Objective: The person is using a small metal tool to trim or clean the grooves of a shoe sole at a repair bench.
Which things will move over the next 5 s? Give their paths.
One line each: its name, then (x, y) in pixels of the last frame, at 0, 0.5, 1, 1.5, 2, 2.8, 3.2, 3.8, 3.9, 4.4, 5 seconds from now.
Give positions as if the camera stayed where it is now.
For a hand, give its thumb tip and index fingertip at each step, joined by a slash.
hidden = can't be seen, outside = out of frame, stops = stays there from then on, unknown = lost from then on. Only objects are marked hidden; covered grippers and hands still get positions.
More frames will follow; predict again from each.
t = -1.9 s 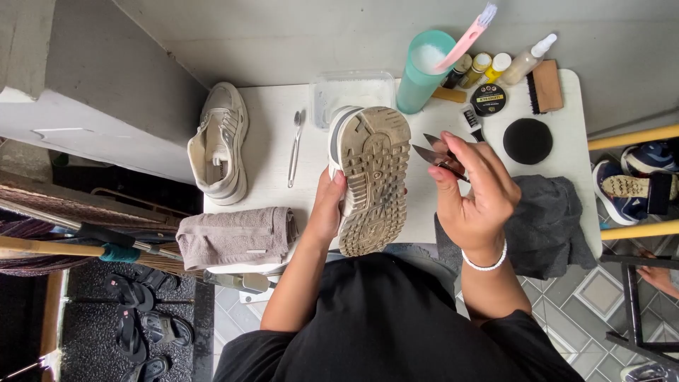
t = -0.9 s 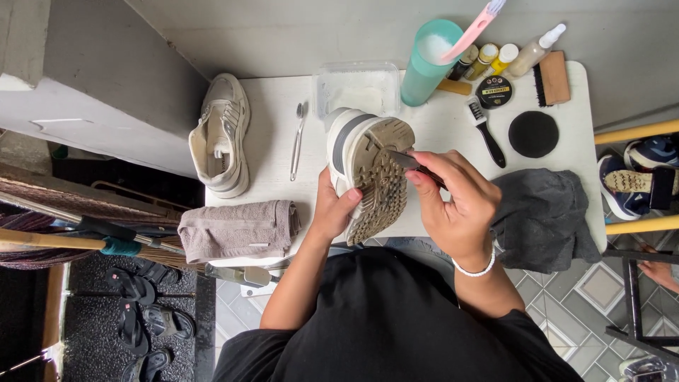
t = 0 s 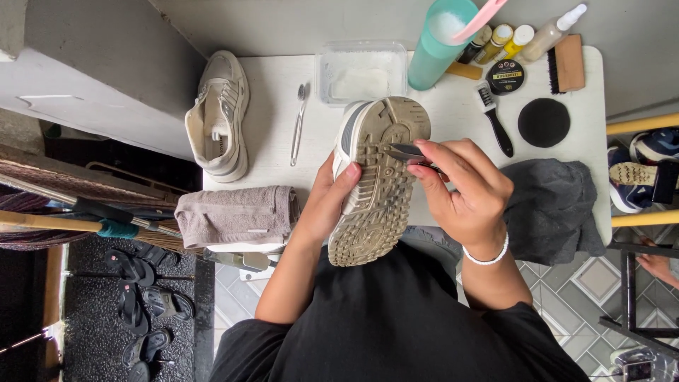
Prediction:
white sneaker with tan treaded sole: (376, 180) (372, 174) (373, 170) (369, 166) (363, 162) (370, 176) (370, 173) (364, 164) stops
small metal thread snips: (418, 157) (411, 162) (398, 164) (394, 161) (393, 162) (388, 160) (391, 157) (418, 152) (416, 153) (401, 161) (392, 164)
left hand: (365, 164)/(371, 151) (352, 163)/(346, 132) (363, 163)/(346, 127) (362, 159)/(342, 123) (360, 159)/(340, 123) (361, 157)/(350, 133) (370, 151)/(347, 130) (364, 147)/(341, 123) (364, 144)/(340, 123) (357, 129)/(334, 122) (359, 150)/(338, 123)
right hand: (414, 158)/(418, 142) (408, 165)/(412, 145) (396, 165)/(394, 152) (394, 162)/(391, 150) (394, 161)/(391, 151) (391, 161)/(388, 150) (395, 158)/(389, 149) (419, 154)/(418, 141) (418, 155)/(419, 145) (399, 162)/(399, 149) (388, 165)/(391, 154)

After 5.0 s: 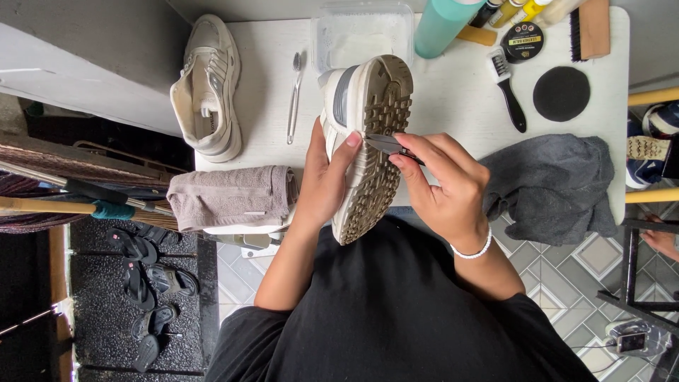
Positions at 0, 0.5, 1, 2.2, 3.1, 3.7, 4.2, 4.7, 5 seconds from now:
white sneaker with tan treaded sole: (368, 146) (363, 140) (364, 142) (369, 152) (367, 159) (361, 141) (355, 119) (351, 106) (353, 102)
small metal thread snips: (398, 147) (398, 154) (398, 156) (414, 151) (422, 155) (402, 161) (397, 166) (395, 180) (387, 184)
left hand: (362, 131)/(338, 99) (360, 140)/(334, 110) (362, 140)/(332, 111) (358, 123)/(328, 108) (340, 140)/(345, 117) (327, 117)/(333, 108) (314, 95)/(329, 87) (304, 88)/(320, 73) (307, 81)/(329, 68)
right hand: (394, 149)/(397, 136) (395, 154)/(398, 141) (396, 159)/(398, 145) (406, 154)/(414, 137) (409, 156)/(421, 139) (394, 162)/(399, 145) (389, 166)/(395, 149) (388, 182)/(395, 170) (380, 186)/(388, 171)

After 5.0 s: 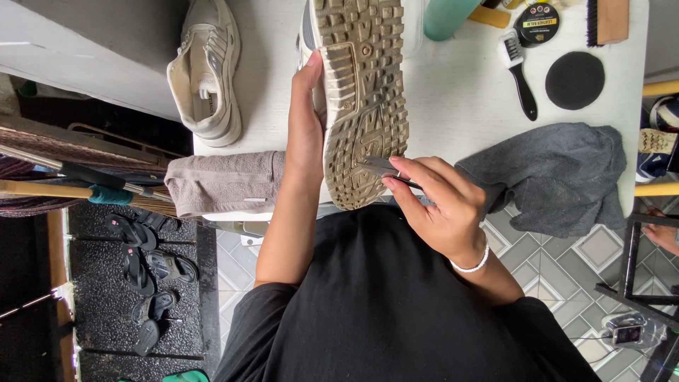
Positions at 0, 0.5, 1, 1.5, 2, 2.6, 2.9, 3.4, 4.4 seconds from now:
white sneaker with tan treaded sole: (361, 85) (360, 77) (351, 75) (350, 79) (350, 78) (344, 75) (342, 74) (339, 75) (343, 81)
small metal thread snips: (395, 172) (407, 159) (443, 168) (427, 166) (421, 156) (425, 147) (428, 147) (430, 146) (451, 136)
left hand: (313, 62)/(336, 48) (328, 64)/(330, 37) (309, 60)/(327, 33) (308, 71)/(309, 34) (309, 71)/(311, 48) (308, 74)/(297, 67) (308, 75)/(293, 72) (308, 61)/(286, 40) (320, 81)/(294, 51)
right hand: (388, 174)/(397, 159) (400, 160)/(410, 148) (418, 157)/(431, 151) (390, 165)/(411, 149) (388, 154)/(402, 153) (398, 143)/(410, 147) (401, 143)/(413, 147) (402, 141)/(410, 146) (416, 135)/(431, 142)

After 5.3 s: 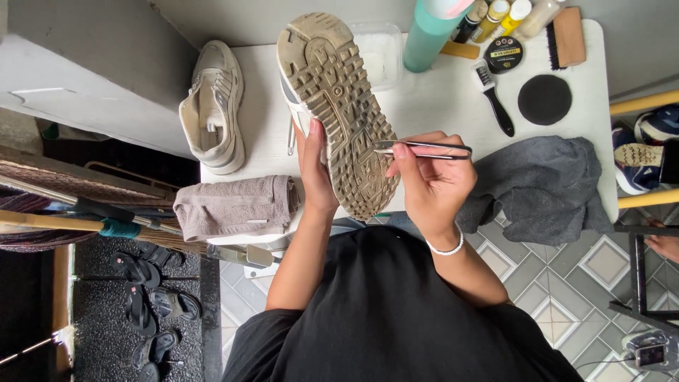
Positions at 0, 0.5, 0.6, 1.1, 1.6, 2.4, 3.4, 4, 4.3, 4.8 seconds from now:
white sneaker with tan treaded sole: (337, 112) (361, 147) (366, 152) (367, 156) (365, 147) (365, 148) (374, 153) (368, 146) (365, 143) (360, 142)
small metal thread snips: (422, 149) (427, 171) (430, 164) (423, 174) (421, 171) (420, 155) (432, 142) (421, 157) (419, 163) (421, 157)
left hand: (316, 113)/(290, 88) (355, 154)/(318, 106) (363, 162)/(324, 111) (365, 162)/(322, 116) (362, 151)/(322, 114) (363, 154)/(326, 112) (368, 158)/(339, 116) (364, 147)/(329, 109) (361, 146)/(324, 110) (359, 151)/(317, 114)
right hand: (400, 146)/(408, 152) (391, 170)/(411, 174) (395, 162)/(415, 167) (392, 162)/(412, 176) (392, 157)/(406, 171) (390, 146)/(406, 159) (402, 138)/(417, 145) (394, 144)/(407, 158) (394, 152)/(405, 165) (393, 150)/(407, 162)

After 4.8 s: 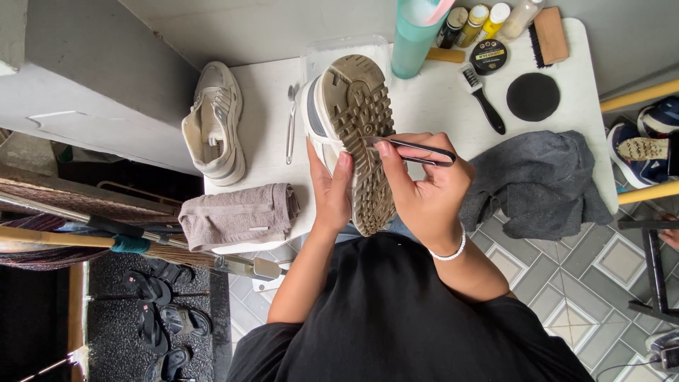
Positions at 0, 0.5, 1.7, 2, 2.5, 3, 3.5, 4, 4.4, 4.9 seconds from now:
small metal thread snips: (411, 150) (407, 160) (402, 156) (408, 154) (411, 147) (426, 144) (429, 128) (414, 141) (403, 147) (404, 154)
left hand: (353, 150)/(312, 117) (350, 148)/(306, 119) (342, 148)/(303, 118) (340, 147)/(303, 118) (342, 147)/(308, 119) (361, 158)/(323, 119) (359, 159)/(333, 122) (360, 160)/(337, 123) (359, 163)/(337, 124) (358, 166)/(336, 126)
right hand: (383, 143)/(397, 155) (384, 151)/(396, 164) (396, 157)/(404, 144) (404, 152)/(411, 144) (400, 150)/(416, 136) (424, 143)/(428, 138) (448, 129)/(414, 135) (402, 153)/(412, 124) (404, 150)/(407, 135) (405, 153)/(404, 142)

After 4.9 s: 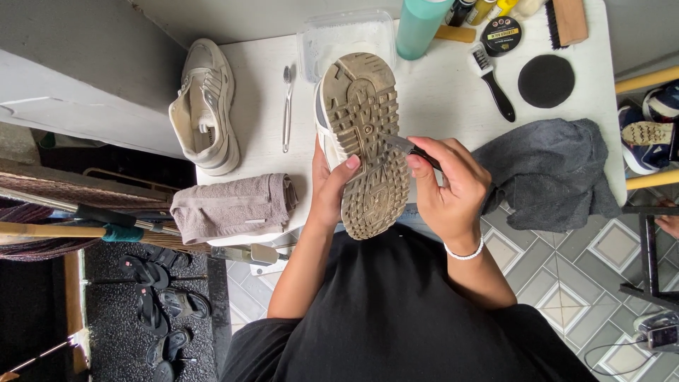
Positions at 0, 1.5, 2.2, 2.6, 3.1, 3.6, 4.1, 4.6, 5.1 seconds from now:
white sneaker with tan treaded sole: (364, 144) (370, 153) (374, 159) (374, 163) (374, 165) (373, 166) (373, 166) (368, 161) (367, 159)
small metal thread snips: (414, 151) (412, 152) (425, 147) (409, 139) (407, 133) (400, 141) (385, 142) (385, 138) (401, 140)
left hand: (361, 160)/(337, 115) (363, 172)/(346, 125) (369, 175)/(346, 129) (368, 179)/(355, 131) (367, 180)/(355, 131) (369, 182)/(358, 132) (371, 181)/(360, 134) (372, 175)/(357, 133) (372, 172)/(350, 128)
right hand: (415, 150)/(414, 138) (418, 154)/(415, 144) (426, 151)/(426, 136) (414, 143)/(413, 130) (413, 133)/(408, 122) (409, 145)/(405, 131) (394, 146)/(388, 131) (394, 145)/(388, 131) (407, 146)/(407, 129)

